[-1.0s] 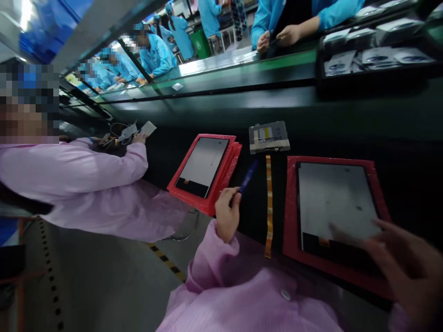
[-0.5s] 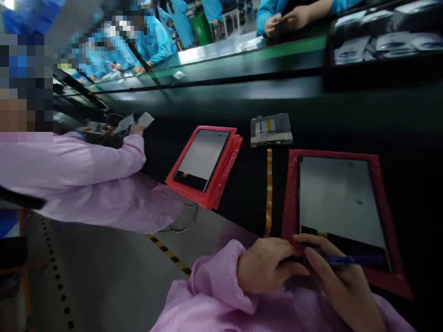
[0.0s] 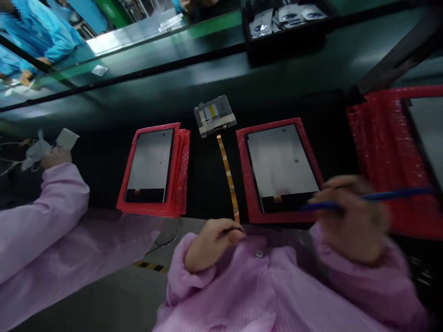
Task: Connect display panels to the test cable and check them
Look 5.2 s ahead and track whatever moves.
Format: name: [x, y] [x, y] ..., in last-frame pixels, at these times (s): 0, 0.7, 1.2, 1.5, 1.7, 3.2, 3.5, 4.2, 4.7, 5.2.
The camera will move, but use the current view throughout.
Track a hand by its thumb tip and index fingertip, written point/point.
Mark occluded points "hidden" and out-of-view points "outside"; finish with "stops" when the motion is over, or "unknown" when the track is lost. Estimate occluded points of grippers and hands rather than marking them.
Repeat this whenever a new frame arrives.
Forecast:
blue pen: [367, 197] [322, 192] [350, 197] [330, 194] [316, 194] [156, 167] [154, 169] [243, 174] [256, 185] [261, 206]
left hand: [245, 230]/[246, 236] [223, 190]/[224, 188] [215, 195]/[216, 193] [214, 218]/[218, 225] [234, 228]/[236, 230] [193, 180]/[210, 180] unknown
right hand: [316, 195]/[312, 194] [292, 182]/[301, 197] [319, 181]/[318, 184] [312, 185]/[310, 173] [297, 188]/[298, 177] [136, 181]/[141, 182] [135, 182]/[139, 183] [216, 171]/[230, 184] [231, 179]/[243, 194] [229, 196]/[233, 209]

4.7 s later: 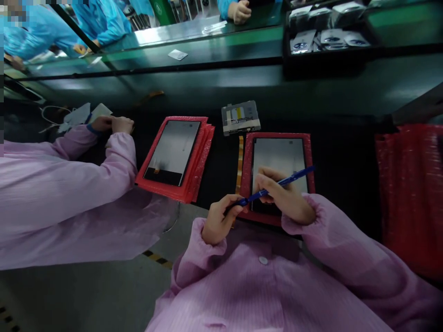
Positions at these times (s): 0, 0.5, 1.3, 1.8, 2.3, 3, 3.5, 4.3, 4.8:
blue pen: [273, 187] [276, 207] [209, 165] stops
orange flat ribbon cable: [239, 173] [239, 173] [239, 173] [232, 167] [263, 147] [255, 160] [251, 166] [249, 169] [253, 164]
left hand: [242, 206]/[245, 201] [251, 216]/[257, 219] [229, 214]/[226, 226] [228, 198]/[233, 202] [258, 206]/[256, 196] [259, 210]/[261, 207] [260, 212]/[257, 212] stops
right hand: [253, 175]/[262, 191] [250, 189]/[249, 203] [293, 194]/[295, 176] [273, 194]/[268, 187] [260, 181]/[258, 184] [263, 195]/[261, 195] [263, 200]/[267, 201] [261, 200]/[262, 204] [264, 198]/[260, 200]

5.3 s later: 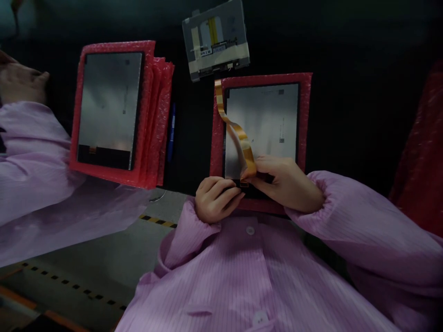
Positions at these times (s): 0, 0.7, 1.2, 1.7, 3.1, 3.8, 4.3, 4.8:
orange flat ribbon cable: [236, 127] [234, 129] [234, 129] [234, 129] [241, 136] stops
left hand: [242, 192]/[239, 191] [242, 192]/[240, 191] [241, 192]/[239, 191] [240, 194]/[239, 191] [229, 193]/[234, 179] [190, 64]/[191, 49] [192, 64]/[195, 53] [194, 25]/[199, 21]

